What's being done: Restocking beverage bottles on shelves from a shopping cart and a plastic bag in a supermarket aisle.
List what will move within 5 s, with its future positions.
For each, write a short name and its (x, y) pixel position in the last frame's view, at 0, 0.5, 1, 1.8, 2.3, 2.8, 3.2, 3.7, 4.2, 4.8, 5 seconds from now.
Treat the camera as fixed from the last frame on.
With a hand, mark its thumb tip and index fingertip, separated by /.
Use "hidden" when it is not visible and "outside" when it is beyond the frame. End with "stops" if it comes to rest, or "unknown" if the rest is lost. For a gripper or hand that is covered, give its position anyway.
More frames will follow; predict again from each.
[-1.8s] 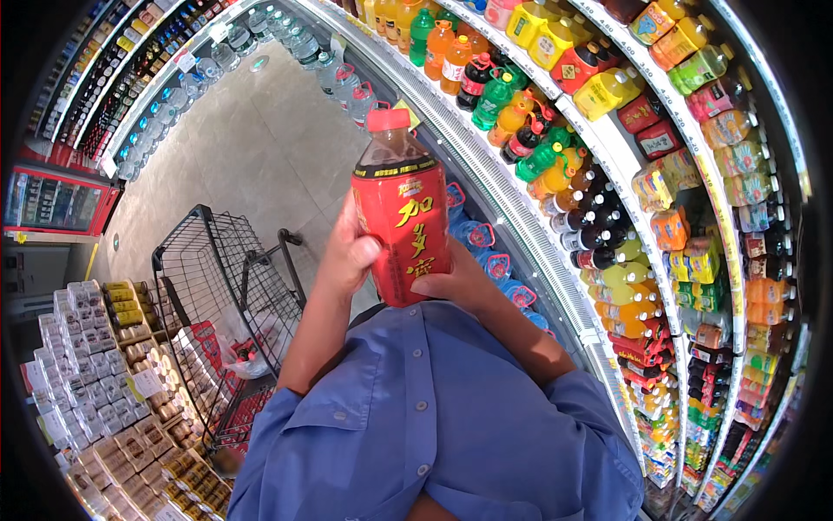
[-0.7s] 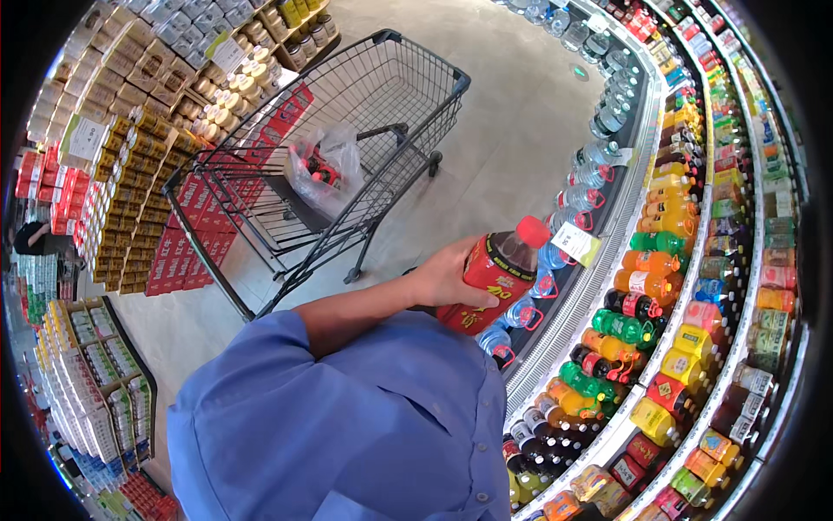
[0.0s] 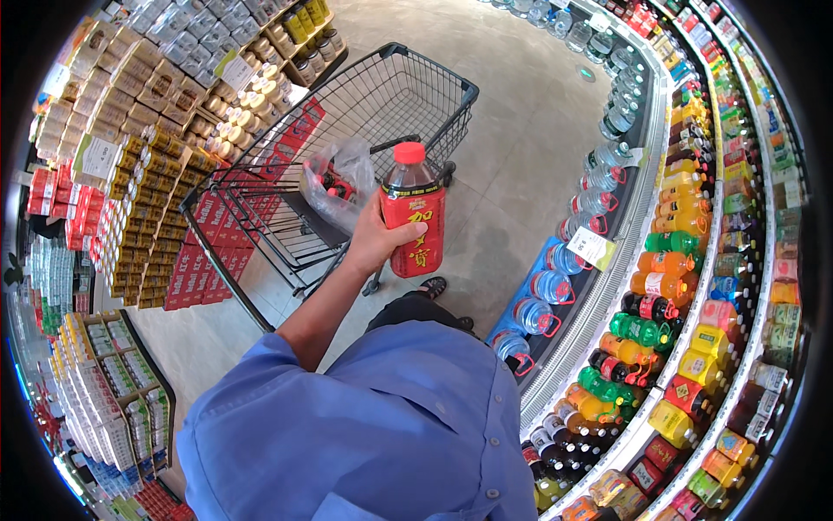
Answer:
red herbal tea bottle with yellow lettering: (414, 216) (419, 213) (447, 217) (466, 215) (461, 214) (453, 212) (468, 219) (452, 222) (497, 249) (623, 421) (613, 423)
black smartphone: hidden hidden hidden (553, 439) (559, 434) (450, 457) hidden hidden hidden hidden hidden
left hand: (424, 228)/(409, 194) (425, 227)/(413, 193) (438, 220)/(438, 194) (467, 213)/(470, 187) (460, 213)/(463, 184) (452, 210)/(450, 186) (465, 219)/(467, 188) (447, 221)/(451, 195) (483, 249)/(493, 218) (583, 407)/(617, 371) (583, 413)/(609, 380)
right hand: (504, 382)/(495, 387) (502, 370)/(490, 375) (453, 431)/(445, 428) (523, 450)/(564, 457) (530, 448)/(573, 449) (437, 472)/(455, 440) (440, 419)/(453, 407) (457, 421)/(456, 410) (443, 423)/(448, 417) (566, 419)/(608, 381) (561, 417)/(599, 384)

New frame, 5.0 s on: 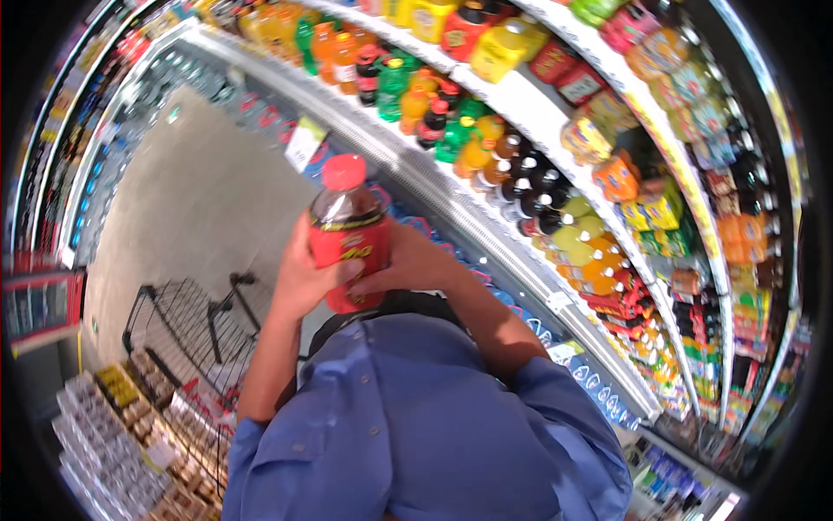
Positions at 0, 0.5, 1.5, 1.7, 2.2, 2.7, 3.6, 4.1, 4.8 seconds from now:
red herbal tea bottle with yellow lettering: (350, 242) (480, 151) (548, 71) stops
red herbal tea bottle with white label: hidden hidden hidden hidden hidden hidden (238, 391) (239, 393) (182, 418)
left hand: (359, 263)/(339, 208) (308, 295)/(291, 266) (296, 394)/(286, 385) (298, 391)/(289, 384) (306, 394)/(296, 386) (301, 392)/(287, 387) (246, 394)/(246, 398) (250, 391)/(250, 400) (170, 437)/(178, 433)
right hand: (361, 295)/(350, 217) (447, 196)/(477, 148) (537, 92)/(544, 98) (539, 86)/(549, 90) (543, 88)/(563, 96) (555, 107)/(567, 101) (468, 278)/(467, 269) (448, 310)/(453, 297) (390, 289)/(387, 279)

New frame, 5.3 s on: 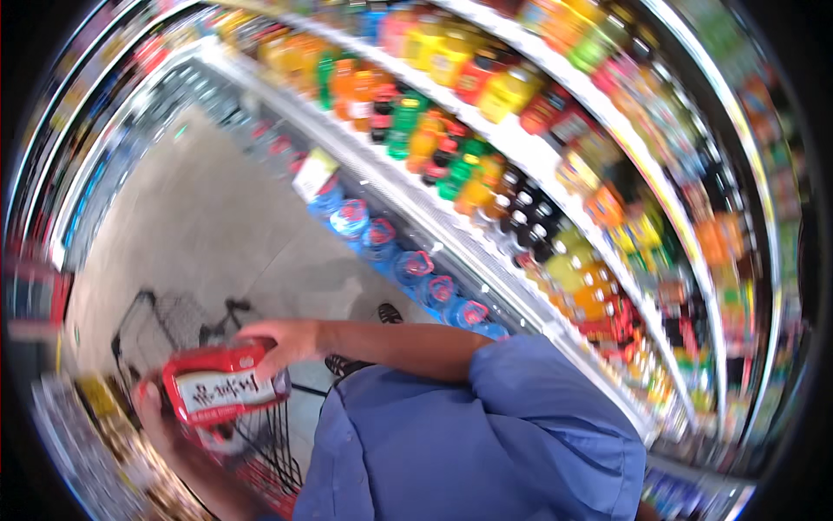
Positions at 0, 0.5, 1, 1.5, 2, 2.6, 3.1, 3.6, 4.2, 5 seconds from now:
red herbal tea bottle with yellow lettering: (544, 109) (544, 109) (544, 109) (544, 109) (556, 118) (561, 135) (560, 141) (560, 135) (570, 138) (578, 141)
red herbal tea bottle with white label: (221, 383) (292, 274) (289, 301) (285, 295) (288, 289) (287, 271) (291, 267) stops
left hand: (151, 380)/(170, 364) (248, 304)/(247, 265) (270, 314)/(265, 276) (274, 302)/(258, 274) (282, 297)/(257, 279) (277, 276)/(257, 258) (282, 273)/(260, 251) (280, 274)/(259, 253) (286, 271)/(266, 252) (288, 276)/(261, 256)
right hand: (265, 379)/(236, 352) (350, 307)/(322, 266) (326, 359)/(324, 288) (547, 152)/(556, 143) (565, 99)/(577, 94) (587, 150)/(591, 141) (589, 161)/(590, 147) (574, 121)/(578, 121) (588, 132)/(599, 121) (594, 138)/(607, 132)

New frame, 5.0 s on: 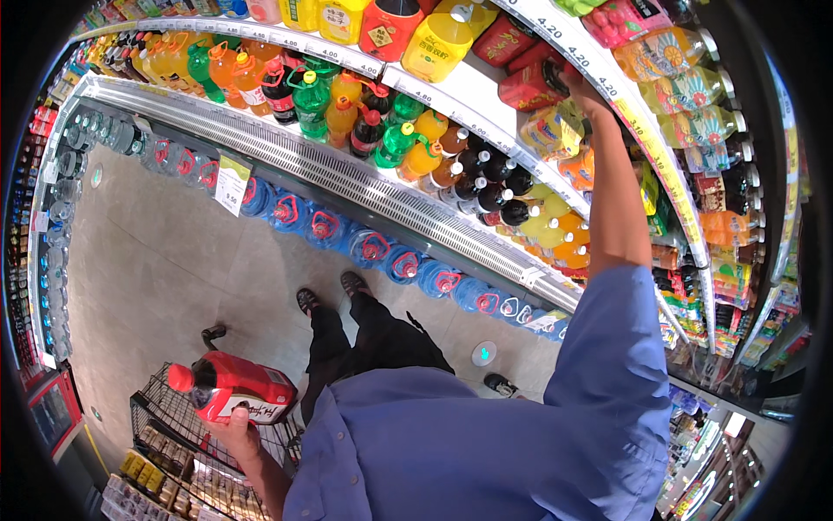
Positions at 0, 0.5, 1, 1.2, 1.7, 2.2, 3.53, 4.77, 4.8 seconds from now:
red herbal tea bottle with yellow lettering: (535, 85) (534, 93) (531, 89) (532, 89) (502, 65) (490, 55) (502, 54) stops
red herbal tea bottle with white label: (238, 388) (240, 383) (239, 388) (240, 387) (244, 383) (243, 397) (235, 383) (370, 353) (373, 352)
left hand: (237, 411)/(203, 383) (241, 403)/(207, 377) (240, 410)/(207, 382) (241, 409)/(208, 382) (244, 406)/(212, 379) (251, 416)/(223, 396) (202, 420)/(189, 341) (375, 365)/(323, 292) (376, 361)/(325, 286)
right hand: (555, 74)/(571, 62) (562, 93)/(573, 77) (557, 84)/(569, 73) (554, 74)/(570, 59) (521, 43)/(537, 32) (502, 42)/(514, 34) (340, 298)/(331, 287) (373, 367)/(367, 316) (377, 363)/(371, 313)

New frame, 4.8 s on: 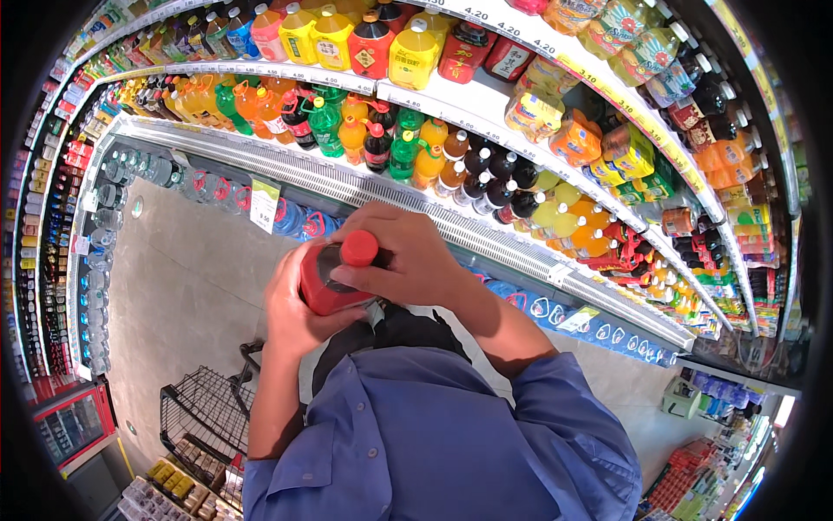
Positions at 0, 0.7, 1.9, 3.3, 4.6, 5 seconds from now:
red herbal tea bottle with white label: (341, 274) (500, 88) (504, 65) (505, 73) stops
small scrap of clear plastic: hidden (264, 342) (269, 357) (276, 364) (277, 360) (275, 368)
left hand: (362, 308)/(317, 240) (258, 346)/(250, 331) (267, 359)/(258, 345) (274, 361)/(264, 350) (281, 357)/(270, 345) (277, 367)/(267, 354)
right hand: (344, 283)/(342, 244) (509, 70)/(523, 70) (489, 84)/(497, 84) (472, 36)/(490, 18) (462, 95)/(470, 96) (456, 92)/(460, 89)

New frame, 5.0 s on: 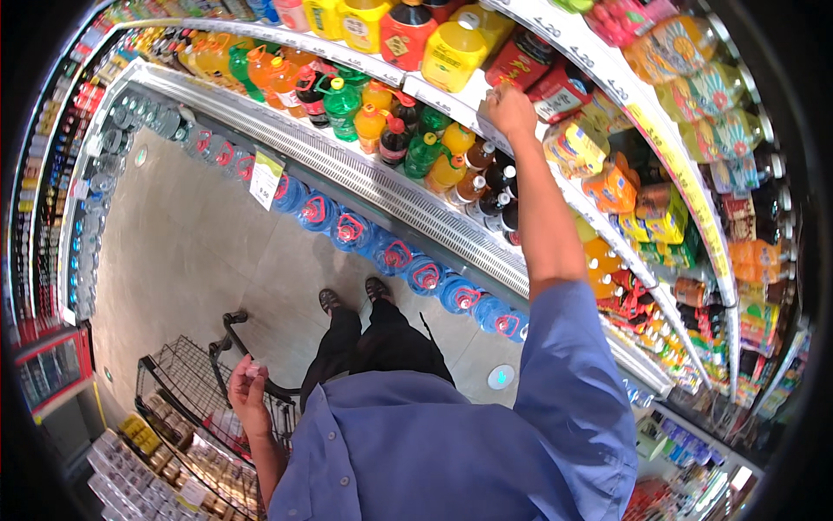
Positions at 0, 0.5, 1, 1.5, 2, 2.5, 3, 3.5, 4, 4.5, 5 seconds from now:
red herbal tea bottle with yellow lettering: hidden (249, 446) (249, 446) (254, 441) (248, 447) (252, 441) (225, 470) (212, 507) (209, 452) (226, 463) (280, 463)
small scrap of clear plastic: (255, 370) (314, 333) (282, 369) (282, 412) (213, 446) (220, 460) hidden hidden hidden hidden hidden
left hand: (257, 376)/(247, 359) (291, 357)/(290, 345) (234, 443)/(228, 438) (261, 437)/(266, 441) (250, 446)/(254, 455) (261, 440)/(255, 442) (222, 479)/(223, 476) outside/(190, 509) (226, 466)/(204, 433) (257, 465)/(219, 431) (295, 469)/(247, 429)
right hand: (492, 102)/(497, 98) (310, 356)/(297, 336) (272, 386)/(277, 385) (265, 410)/(278, 413) (214, 465)/(201, 449) (235, 461)/(228, 457) (244, 451)/(239, 445) (209, 486)/(197, 469) (249, 460)/(216, 423) (268, 501)/(220, 436) (300, 476)/(275, 434)

